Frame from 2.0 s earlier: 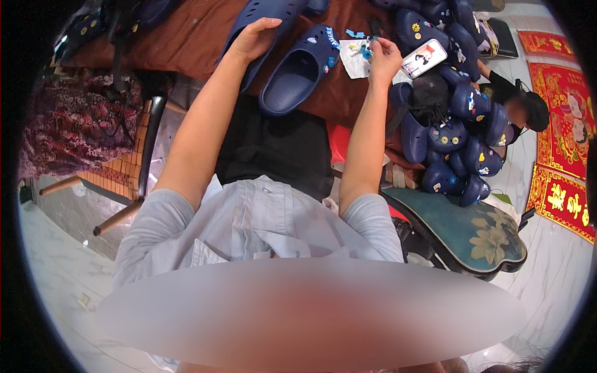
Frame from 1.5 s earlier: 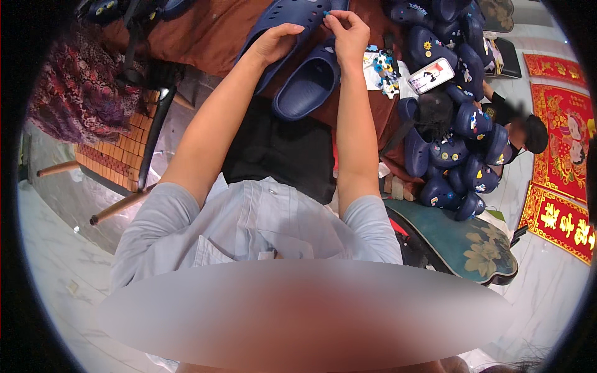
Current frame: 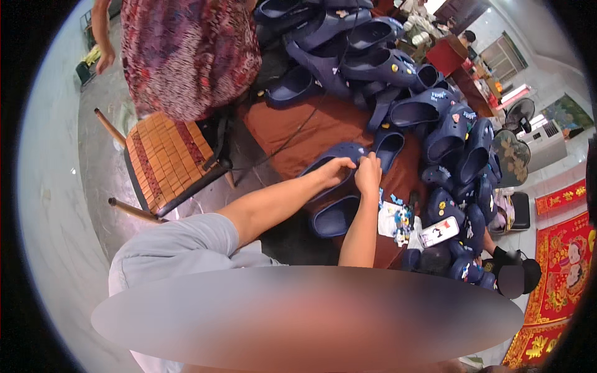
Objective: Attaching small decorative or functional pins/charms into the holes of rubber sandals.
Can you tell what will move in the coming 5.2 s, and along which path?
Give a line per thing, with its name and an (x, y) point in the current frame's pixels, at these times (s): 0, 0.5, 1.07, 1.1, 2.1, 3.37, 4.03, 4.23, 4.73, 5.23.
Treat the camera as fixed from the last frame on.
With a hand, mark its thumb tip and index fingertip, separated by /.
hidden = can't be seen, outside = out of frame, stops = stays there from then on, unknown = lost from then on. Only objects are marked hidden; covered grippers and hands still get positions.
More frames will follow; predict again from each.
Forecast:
navy blue rubber clog: (336, 160) (336, 154) (338, 154) (337, 152) (349, 155) (350, 154) (349, 162) (354, 153) (364, 156) (371, 153)
blue flower charm: hidden hidden (363, 153) (361, 153) (368, 155) hidden hidden hidden (386, 157) (390, 154)
blue and white lettering charm: (396, 199) (396, 199) (396, 199) (396, 199) (399, 193) (362, 135) (363, 149) (365, 145) (374, 143) (380, 140)
left hand: (351, 165)/(355, 165) (354, 156)/(360, 160) (349, 152)/(356, 154) (351, 153)/(357, 155) (355, 153)/(359, 156) (365, 154)/(367, 152) (359, 167)/(364, 169) (368, 153)/(372, 152) (371, 151)/(371, 150) (376, 146)/(375, 145)
right hand: (361, 165)/(359, 160) (366, 157)/(363, 155) (365, 157)/(360, 150) (365, 158)/(360, 151) (398, 194)/(402, 193) (365, 138)/(369, 136) (364, 149)/(377, 147) (365, 148)/(375, 144) (433, 230)/(441, 223) (423, 231)/(436, 232)

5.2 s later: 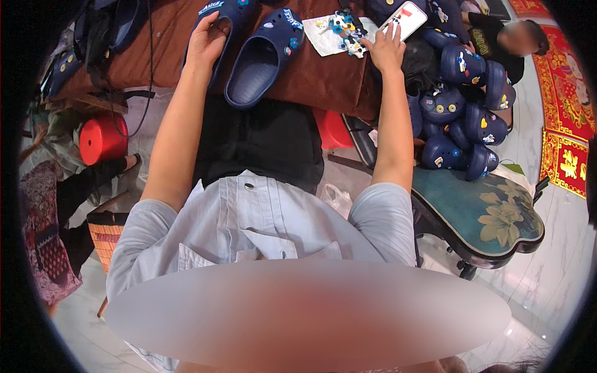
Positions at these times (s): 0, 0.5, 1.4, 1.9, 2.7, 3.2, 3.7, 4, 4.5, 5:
navy blue rubber clog: (219, 26) (220, 24) (222, 19) (221, 14) stops
blue flower charm: (243, 3) outside outside outside outside outside outside outside stops
blue and white lettering charm: (211, 7) (212, 4) (209, 1) (207, 1) outside stops
left hand: (216, 15)/(215, 13) (216, 13)/(217, 10) (213, 10)/(214, 7) (210, 9)/(210, 7) stops
right hand: (363, 41)/(380, 33) (374, 41)/(389, 39) (371, 19)/(375, 25) (364, 7)/(371, 13) (367, 6)/(372, 13) (368, 5)/(374, 12) (361, 7)/(366, 13) (346, 11)/(354, 14) (335, 36)/(342, 33) (355, 19)/(360, 21)

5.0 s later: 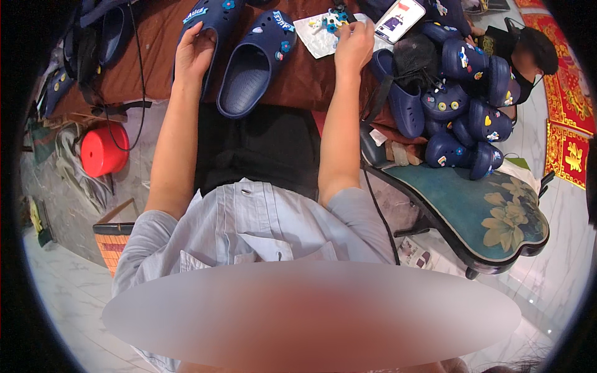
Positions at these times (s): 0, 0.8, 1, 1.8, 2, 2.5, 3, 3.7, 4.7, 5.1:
right hand: (345, 28)/(350, 29) (354, 15)/(365, 20) (350, 14)/(360, 20) (355, 11)/(361, 17) (356, 10)/(361, 17) (355, 5)/(360, 14) stops

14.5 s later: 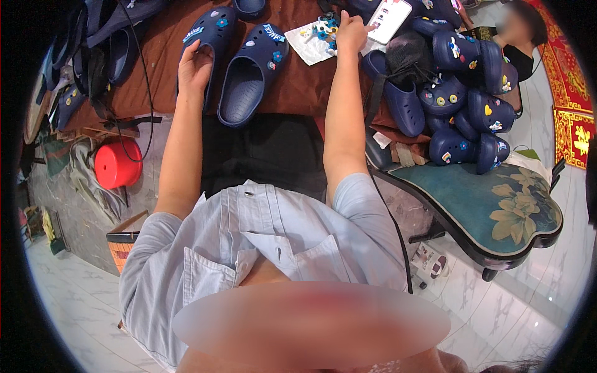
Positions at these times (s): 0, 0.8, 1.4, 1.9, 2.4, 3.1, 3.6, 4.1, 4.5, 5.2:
right hand: (344, 15)/(348, 23) (338, 15)/(344, 22) (351, 12)/(356, 19) (370, 11)/(376, 19) (370, 12)/(376, 19) (359, 23)/(365, 30) (358, 25)/(363, 32) (357, 23)/(362, 30) (353, 27)/(358, 34) (360, 19)/(361, 30)

